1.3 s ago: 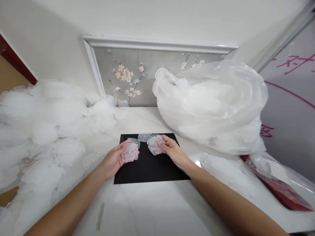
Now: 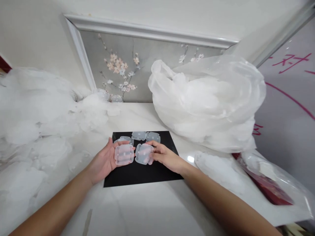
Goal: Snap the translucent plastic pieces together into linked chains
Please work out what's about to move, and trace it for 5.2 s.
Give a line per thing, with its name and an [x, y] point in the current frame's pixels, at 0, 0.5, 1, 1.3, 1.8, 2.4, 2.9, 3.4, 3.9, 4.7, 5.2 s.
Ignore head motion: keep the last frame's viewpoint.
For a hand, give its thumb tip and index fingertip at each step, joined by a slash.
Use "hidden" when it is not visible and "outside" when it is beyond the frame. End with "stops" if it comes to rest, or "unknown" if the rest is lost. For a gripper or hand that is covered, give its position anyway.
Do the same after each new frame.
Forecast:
translucent plastic piece: [124, 155] [125, 155] [125, 154] [125, 155] [126, 156] [124, 158] [129, 171] stops
translucent plastic piece: [144, 154] [144, 155] [145, 155] [145, 155] [145, 157] [148, 155] [149, 167] stops
translucent plastic piece: [153, 138] [153, 138] [153, 138] [153, 138] [153, 138] [153, 138] [153, 138] [151, 138] [152, 139] [150, 163] [143, 154]
translucent plastic piece: [126, 140] [126, 140] [126, 140] [126, 140] [126, 140] [126, 140] [126, 140] [125, 145] [119, 148] [119, 150] [116, 154]
left hand: [114, 137]/[129, 142] [114, 137]/[130, 142] [114, 137]/[130, 142] [114, 137]/[130, 142] [114, 138]/[130, 144] [112, 145]/[135, 156] [117, 144]/[120, 142] [117, 144]/[121, 143] [114, 144]/[120, 144] [114, 145]/[119, 146] [112, 145]/[117, 146]
right hand: [147, 156]/[144, 147] [151, 150]/[145, 142] [152, 150]/[145, 141] [153, 151]/[146, 142] [149, 161]/[142, 151] [161, 158]/[148, 148] [157, 137]/[154, 134] [152, 137]/[151, 138] [195, 190]/[212, 207] [152, 166]/[158, 168] unknown

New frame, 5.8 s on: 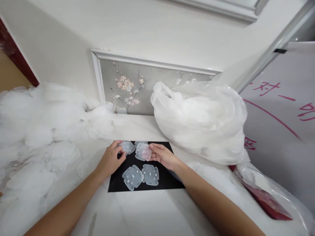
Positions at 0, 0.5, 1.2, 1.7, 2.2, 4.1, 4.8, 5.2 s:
translucent plastic piece: [143, 152] [146, 150] [147, 149] [147, 152] [147, 152] [149, 146] [145, 152] [146, 153]
translucent plastic piece: [127, 147] [130, 152] [130, 154] [129, 152] [130, 153] [128, 153] stops
left hand: [123, 152]/[124, 156] [127, 148]/[126, 143] [131, 153]/[127, 143] [126, 147]/[128, 145] [128, 148]/[127, 148] [125, 146]/[127, 143] [120, 141]/[127, 142] [119, 141]/[127, 142]

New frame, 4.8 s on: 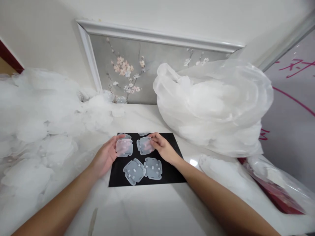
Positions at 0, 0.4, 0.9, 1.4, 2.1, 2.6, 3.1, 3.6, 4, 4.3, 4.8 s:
left hand: [117, 135]/[125, 135] [116, 135]/[125, 135] [116, 135]/[125, 136] [117, 155]/[127, 137] [120, 157]/[128, 138] [124, 153]/[123, 128] [126, 154]/[131, 145] [124, 142]/[124, 139] [123, 143]/[125, 140] [119, 137]/[127, 138] [118, 137]/[128, 138]
right hand: [150, 141]/[149, 139] [152, 139]/[149, 138] [153, 140]/[149, 138] [156, 150]/[148, 138] [157, 153]/[145, 141] [153, 150]/[147, 134] [149, 146]/[147, 146] [152, 138]/[148, 137] [154, 134]/[148, 137] stops

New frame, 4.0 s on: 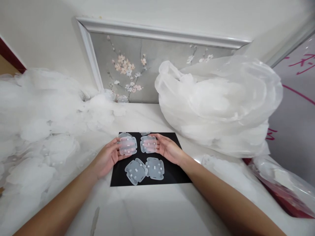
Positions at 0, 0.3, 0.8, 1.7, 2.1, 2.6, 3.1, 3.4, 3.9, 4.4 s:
translucent plastic piece: [145, 133] [145, 133] [145, 133] [145, 133] [144, 134] [144, 139] [147, 142] [148, 142] [147, 142] [145, 144]
translucent plastic piece: [149, 144] [149, 145] [149, 145] [151, 150] [154, 173] stops
translucent plastic piece: [128, 146] [128, 147] [129, 147] [135, 173] stops
translucent plastic piece: [125, 135] [125, 135] [125, 135] [125, 135] [125, 140] [119, 144] [124, 144] [127, 144] [127, 145] [126, 146]
left hand: [124, 143]/[127, 139] [120, 136]/[129, 138] [119, 137]/[129, 138] [137, 159]/[138, 154] [127, 147]/[126, 148] [124, 142]/[121, 133] [124, 144]/[123, 133] [123, 141]/[126, 136] [118, 135]/[124, 135] [117, 136]/[123, 139]
right hand: [156, 133]/[149, 136] [156, 134]/[150, 136] [156, 134]/[150, 137] [152, 144]/[152, 144] [148, 138]/[147, 138] [147, 136]/[148, 134] [152, 141]/[147, 135] [155, 142]/[150, 134] [155, 145]/[147, 134] [153, 145]/[146, 136]

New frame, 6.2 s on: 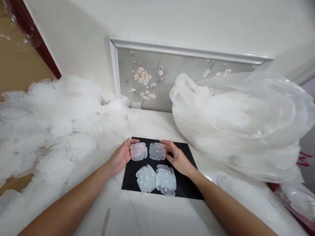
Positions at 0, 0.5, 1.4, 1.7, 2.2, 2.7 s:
left hand: [131, 138]/[138, 141] [139, 162]/[146, 155] [128, 137]/[140, 140] stops
right hand: [165, 154]/[160, 143] [165, 154]/[159, 143] [168, 145]/[162, 145] [170, 144]/[162, 146] stops

